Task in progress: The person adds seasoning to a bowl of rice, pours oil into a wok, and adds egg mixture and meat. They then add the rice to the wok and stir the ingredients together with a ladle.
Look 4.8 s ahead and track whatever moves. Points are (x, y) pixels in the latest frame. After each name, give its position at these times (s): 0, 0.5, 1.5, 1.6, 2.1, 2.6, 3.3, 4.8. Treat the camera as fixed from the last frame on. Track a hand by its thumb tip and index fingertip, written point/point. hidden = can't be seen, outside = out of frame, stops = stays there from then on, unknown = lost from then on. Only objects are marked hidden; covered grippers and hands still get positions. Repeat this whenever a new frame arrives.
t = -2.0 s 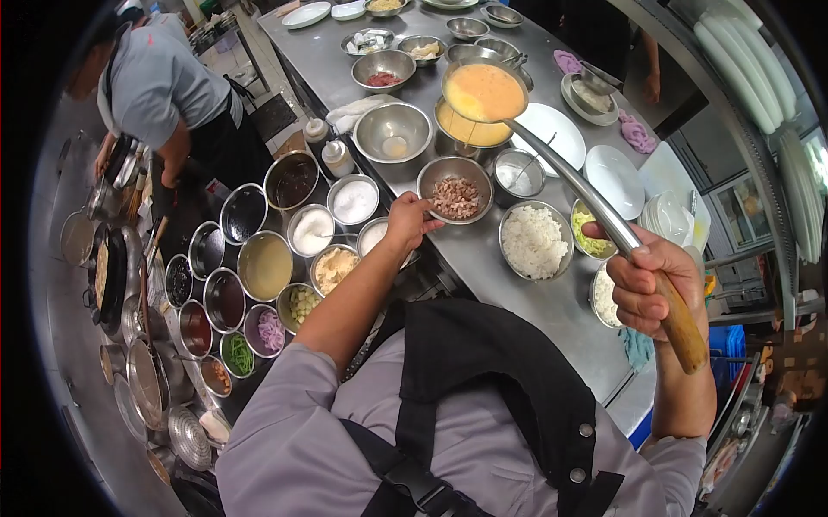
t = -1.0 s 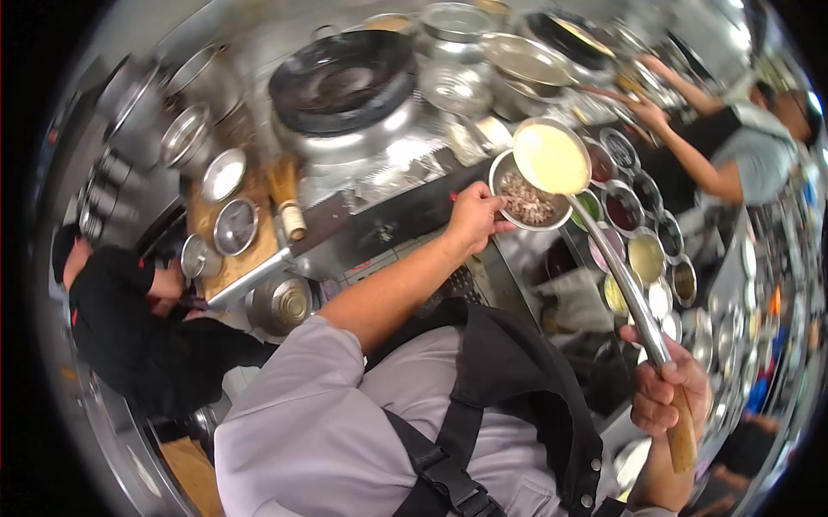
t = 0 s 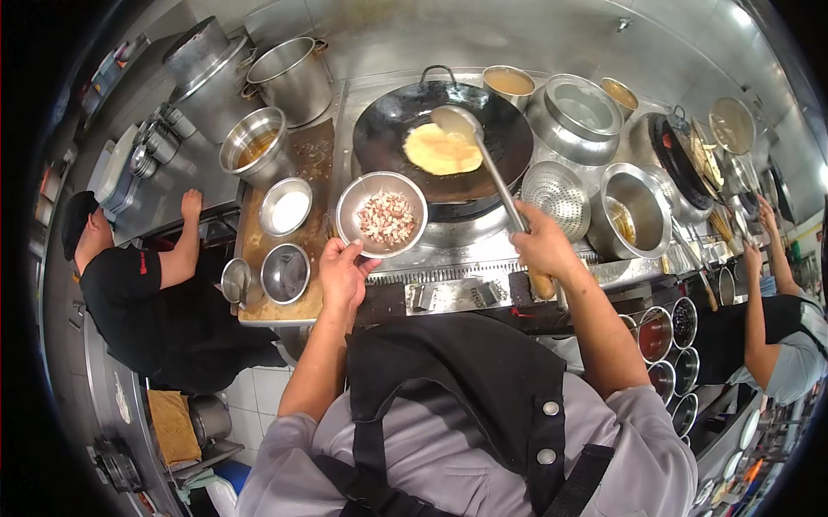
steel ladle with wooden handle: (498, 184) (482, 217) (486, 209) (486, 209) (478, 188) (485, 173) stops
small steel bowl for diced meat: (382, 215) (388, 194) (380, 191) (371, 198) (382, 200) (390, 195) (375, 211) (387, 205)
left hand: (357, 237)/(352, 244) (366, 220)/(364, 214) (358, 218)/(356, 209) (348, 223)/(343, 220) (358, 221)/(356, 223) (375, 220)/(372, 220) (357, 236)/(355, 242) (366, 228)/(368, 234)
right hand: (516, 229)/(514, 202) (544, 285)/(516, 292) (571, 335)/(567, 332) (573, 289)/(581, 270) (499, 229)/(495, 213) (499, 210)/(501, 198) (496, 213)/(492, 201) (494, 222)/(497, 200)

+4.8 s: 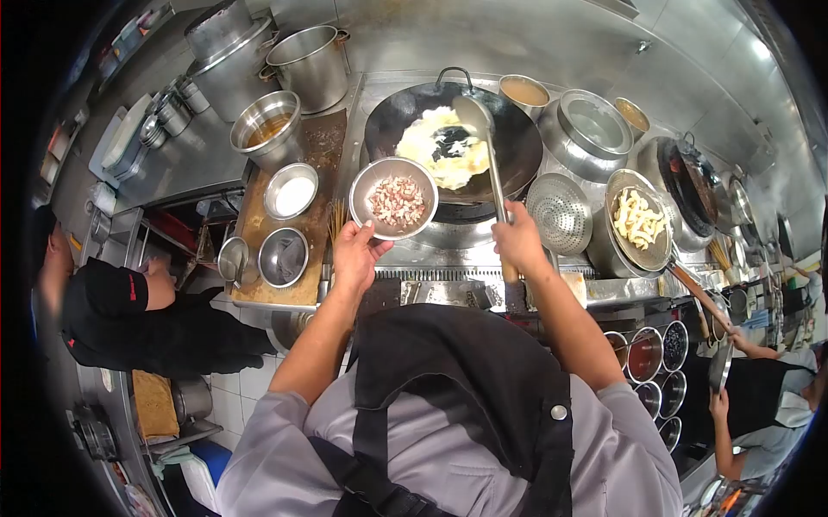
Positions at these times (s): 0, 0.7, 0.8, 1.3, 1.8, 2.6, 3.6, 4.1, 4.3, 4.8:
steel ladle with wooden handle: (495, 181) (490, 184) (501, 198) (493, 203) (496, 175) (542, 241) hidden hidden hidden (552, 342)
small steel bowl for diced meat: (393, 198) (395, 196) (395, 196) (396, 196) (402, 191) (430, 106) outside hidden hidden hidden
left hand: (370, 218)/(371, 225) (370, 217)/(374, 223) (369, 215)/(372, 221) (369, 217)/(372, 224) (369, 211)/(371, 218) (403, 119)/(403, 111) outside outside outside (547, 498)/(548, 489)
right hand: (497, 226)/(502, 205) (504, 228)/(506, 208) (503, 247)/(511, 222) (519, 250)/(515, 232) (505, 218)/(506, 200) (551, 297)/(548, 266) outside outside outside outside/(559, 515)

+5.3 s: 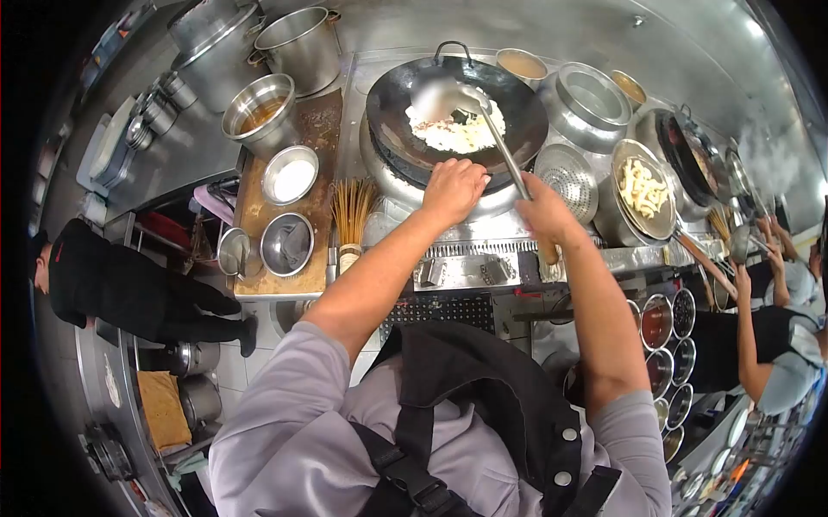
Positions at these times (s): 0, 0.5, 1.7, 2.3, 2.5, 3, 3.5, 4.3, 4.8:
steel ladle with wooden handle: (503, 153) (529, 142) (543, 203) (536, 171) (561, 162) (498, 141) (495, 127) (553, 195) (550, 187)
left hand: (488, 178)/(480, 171) (496, 170)/(481, 179) (487, 194)/(465, 201) (490, 205)/(471, 211) (484, 213)/(464, 219) (367, 259)/(354, 235) (481, 172)/(474, 164) (501, 187)/(486, 192) (498, 192)/(483, 196)
right hand: (524, 205)/(525, 174) (555, 193)/(547, 167) (588, 269)/(579, 230) (568, 239)/(563, 207) (564, 226)/(566, 198) (523, 174)/(516, 164) (508, 169)/(507, 150) (597, 261)/(585, 227) (586, 248)/(576, 214)

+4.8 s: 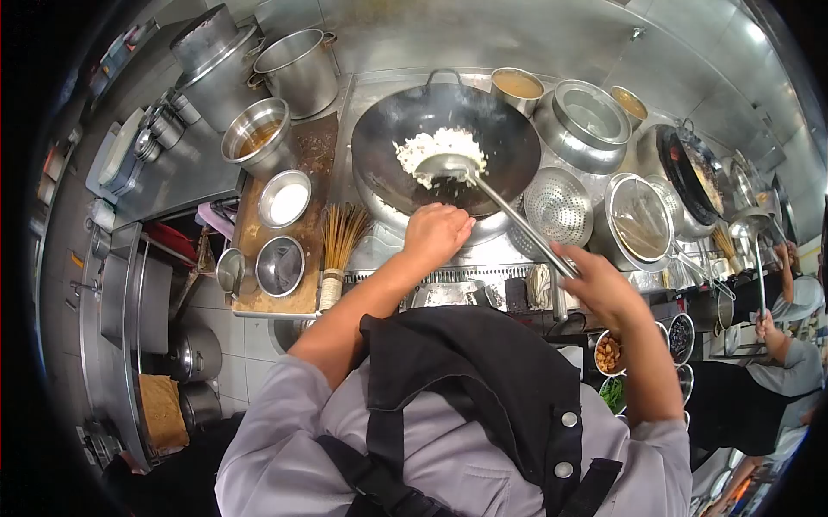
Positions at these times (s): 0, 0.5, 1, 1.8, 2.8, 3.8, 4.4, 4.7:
steel ladle with wooden handle: (520, 222) (499, 188) (473, 179) (505, 212) (482, 178) (494, 204) (531, 243) (522, 207)
black wok: (446, 153) (443, 142) (442, 137) (446, 145) (443, 141) (449, 141) (447, 162) (441, 179)
left hand: (472, 225)/(458, 229) (464, 204)/(450, 209) (460, 203)/(447, 206) (467, 224)/(453, 230) (464, 202)/(450, 208) (467, 204)/(452, 210) (469, 241)/(452, 247) (457, 268)/(441, 272)
right hand: (562, 283)/(555, 247) (503, 228)/(511, 207) (487, 215)/(486, 201) (553, 280)/(547, 247) (499, 214)/(501, 198) (539, 247)/(525, 215) (581, 310)/(575, 271) (540, 291)/(546, 256)

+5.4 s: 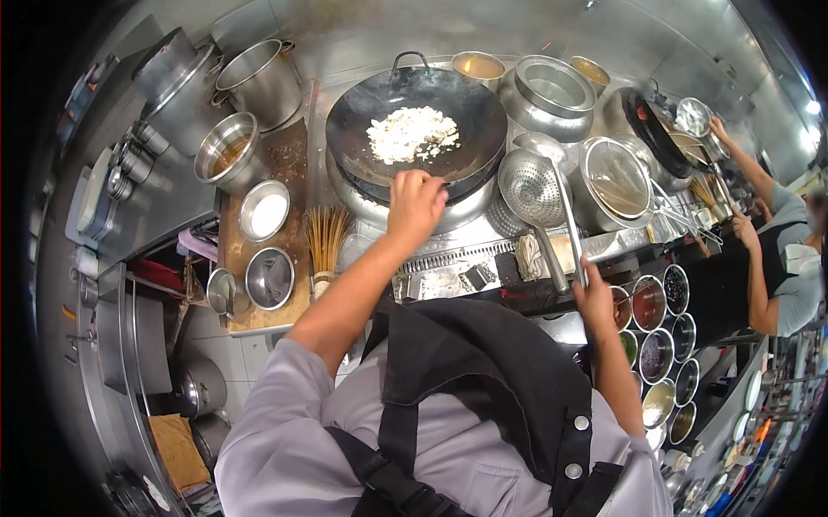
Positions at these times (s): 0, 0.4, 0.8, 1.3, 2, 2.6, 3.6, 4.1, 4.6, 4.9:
steel ladle with wooden handle: (571, 226) (557, 275) stops
black wok: (415, 129) (452, 151) stops
steel bowl for plain rice: hidden outside outside outside outside (504, 171) (348, 89) (599, 428) outside outside
steel bowl for seasoned rice: hidden hidden outside outside outside (603, 268) (478, 67) (598, 427) outside outside
left hand: (450, 196)/(442, 196) (515, 320)/(525, 298) (516, 325)/(531, 303) (573, 489)/(570, 486) outside/(598, 515) (454, 193)/(436, 205) (331, 113)/(328, 113) (551, 381)/(542, 384) (590, 493)/(583, 489) (587, 498)/(579, 496)
right hand: (575, 284)/(583, 256) (567, 346)/(586, 326) outside outside outside (618, 316)/(622, 292) (503, 90)/(507, 88) (606, 457)/(606, 449) outside outside

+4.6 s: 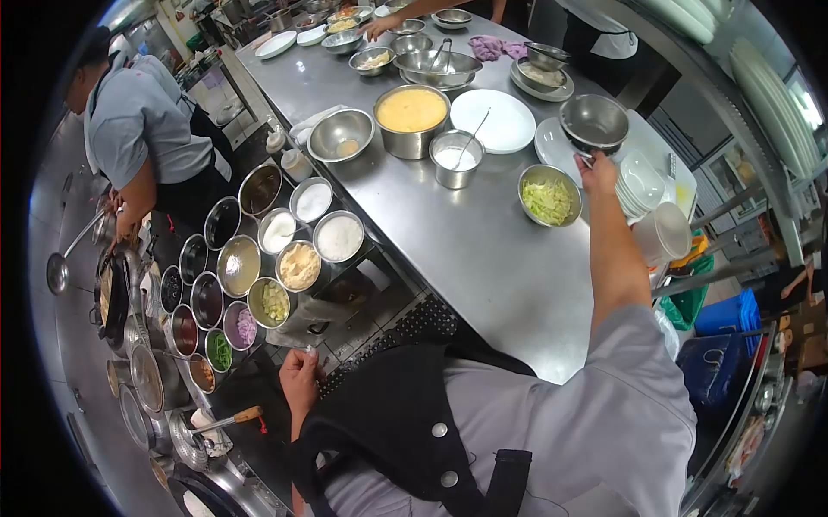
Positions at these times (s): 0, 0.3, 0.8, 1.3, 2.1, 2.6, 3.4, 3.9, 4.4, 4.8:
steel ladle with wooden handle: (217, 424) (217, 424) (217, 424) (217, 424) (175, 440) (184, 497) (196, 501) (196, 505) (204, 505) (205, 506)
black wok: (201, 498) (201, 498) (201, 498) (201, 498) outside outside outside stops
steel bowl for plain rice: (594, 123) (604, 103) (593, 102) (593, 102) hidden hidden hidden hidden hidden hidden
steel bowl for seasoned rice: (594, 123) (604, 103) (593, 102) (593, 102) hidden hidden hidden hidden hidden hidden
white oval plate: (493, 121) (493, 121) (492, 123) (506, 168) hidden hidden hidden hidden hidden hidden
left hand: (311, 349)/(312, 361) (320, 346)/(323, 359) (333, 325)/(333, 337) (315, 368)/(319, 377) outside outside outside outside stops
right hand: (593, 148)/(592, 147) (598, 118)/(596, 118) (525, 138)/(527, 141) (536, 191)/(541, 191) (196, 457)/(181, 449) (183, 503)/(181, 501) (181, 500)/(182, 498) (191, 514)/(192, 510) stops

